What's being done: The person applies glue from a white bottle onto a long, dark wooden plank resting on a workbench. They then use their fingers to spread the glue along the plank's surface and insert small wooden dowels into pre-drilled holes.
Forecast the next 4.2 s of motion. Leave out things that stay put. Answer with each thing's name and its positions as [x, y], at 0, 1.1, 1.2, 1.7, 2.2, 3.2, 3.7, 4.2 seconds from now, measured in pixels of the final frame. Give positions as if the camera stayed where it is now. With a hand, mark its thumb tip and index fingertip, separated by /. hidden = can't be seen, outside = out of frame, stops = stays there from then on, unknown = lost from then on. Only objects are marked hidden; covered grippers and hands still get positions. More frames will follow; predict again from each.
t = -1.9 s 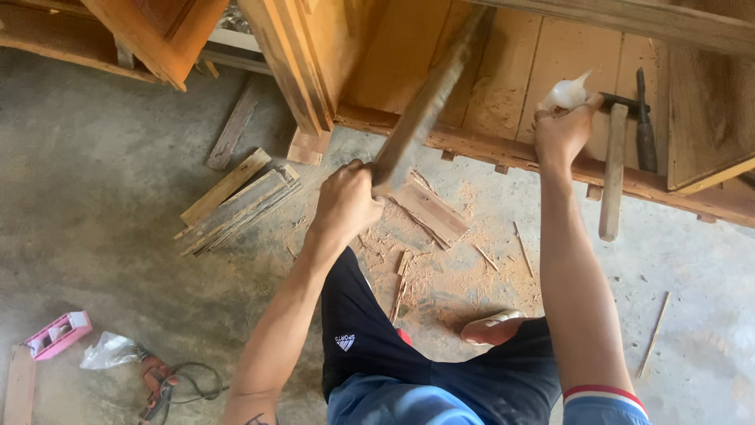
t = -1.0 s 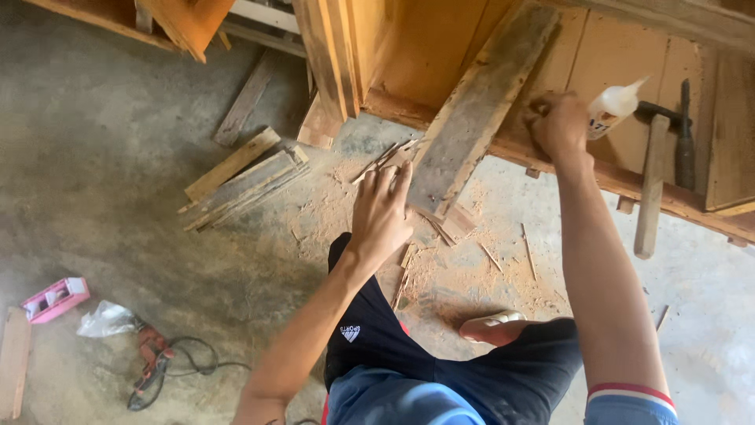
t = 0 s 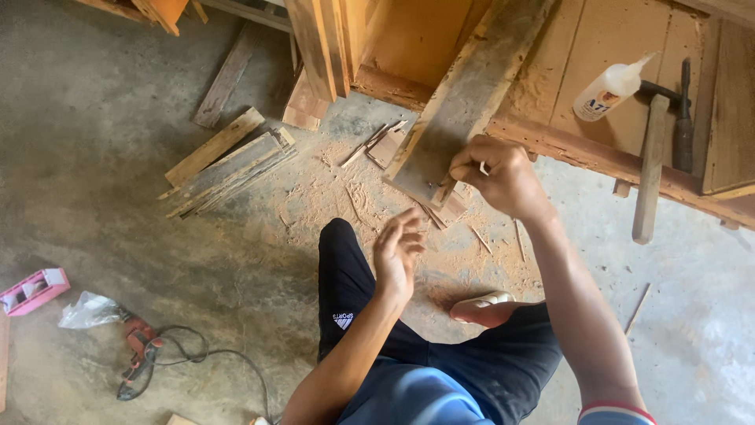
white glue bottle: [606, 92] [606, 92] [606, 92] [606, 92] [606, 77] [550, 169] stops
left hand: [401, 227]/[414, 218] [452, 213]/[459, 174] [449, 211]/[463, 166] [452, 218]/[459, 168] [451, 212]/[405, 157] [442, 86]/[433, 99] [464, 96]/[448, 79] [462, 91]/[454, 96]
right hand: [450, 175]/[452, 174] [528, 101]/[529, 100] [529, 101]/[533, 100] [590, 123]/[652, 96] [578, 76]/[651, 70] [557, 170]/[565, 170] [560, 165]/[566, 167] [559, 165]/[561, 159]

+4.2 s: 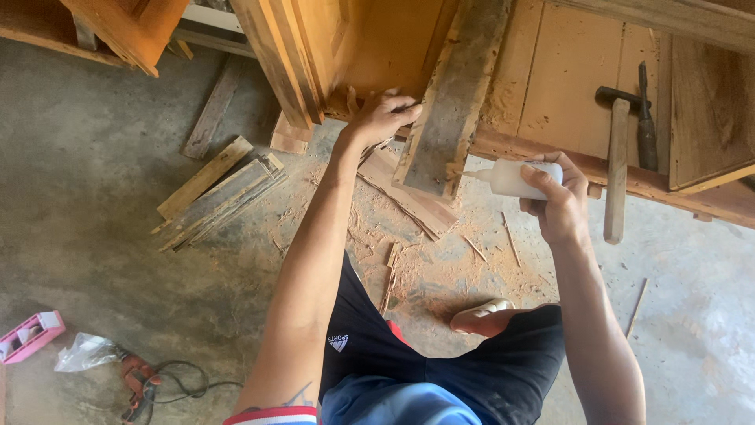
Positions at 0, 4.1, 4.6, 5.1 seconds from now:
long dark wooden plank: [457, 89] [457, 89] [479, 86] [471, 91]
white glue bottle: [524, 178] [566, 103] [568, 85] [577, 87]
left hand: [425, 113]/[421, 117] [293, 262]/[308, 242] [435, 173]/[426, 141] [447, 194]/[432, 175]
right hand: [527, 174]/[529, 168] [568, 113]/[576, 100] [550, 95]/[595, 73] [554, 97]/[606, 68]

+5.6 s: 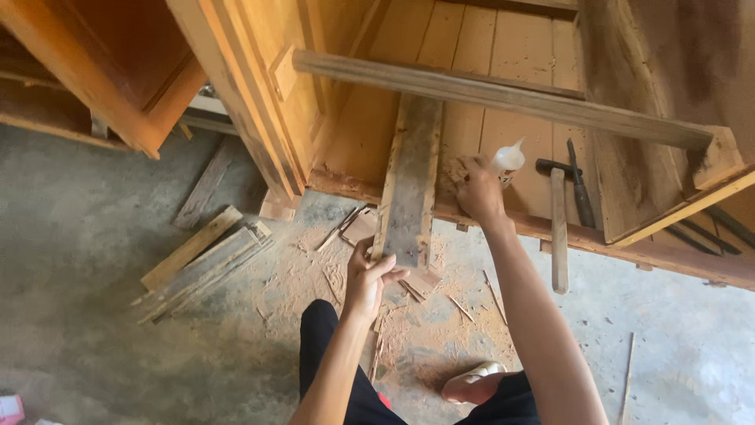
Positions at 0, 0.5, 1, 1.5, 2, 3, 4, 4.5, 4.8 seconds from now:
left hand: [396, 259]/[385, 246] [391, 281]/[378, 260] [388, 278]/[379, 259] [388, 277]/[379, 260] [387, 276]/[379, 259] [384, 277]/[375, 260] [393, 276]/[383, 259] [388, 271]/[371, 248] [382, 260]/[366, 242]
right hand: [455, 177]/[457, 159] [447, 167]/[447, 160] [373, 247]/[375, 249] [381, 246]/[376, 247] [396, 263]/[378, 264] [458, 179]/[452, 160] [375, 244]/[375, 244] [384, 235]/[384, 236] [440, 234]/[442, 234]

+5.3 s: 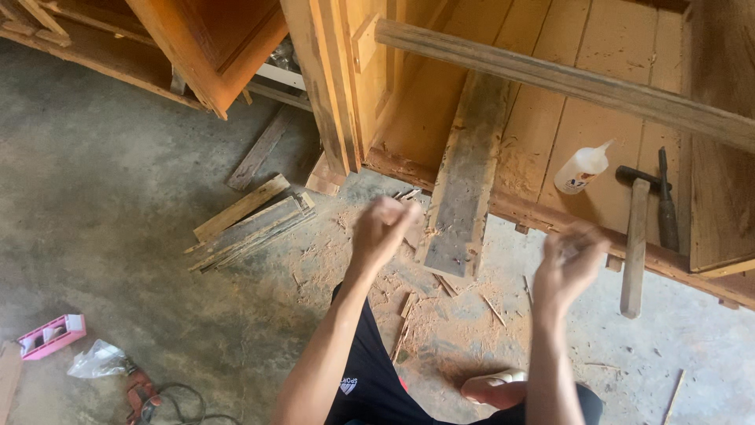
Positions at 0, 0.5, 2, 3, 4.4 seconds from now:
white glue bottle: [582, 169] [582, 169] [543, 219] [501, 231] [578, 161]
left hand: [420, 211]/[406, 220] [440, 225]/[423, 236] [431, 241]/[444, 233] [433, 267]/[424, 244] [437, 266]/[435, 266]
right hand: [556, 243]/[565, 237] [565, 188]/[637, 168] [547, 224]/[557, 212] [503, 229]/[503, 222] [554, 171]/[589, 161]

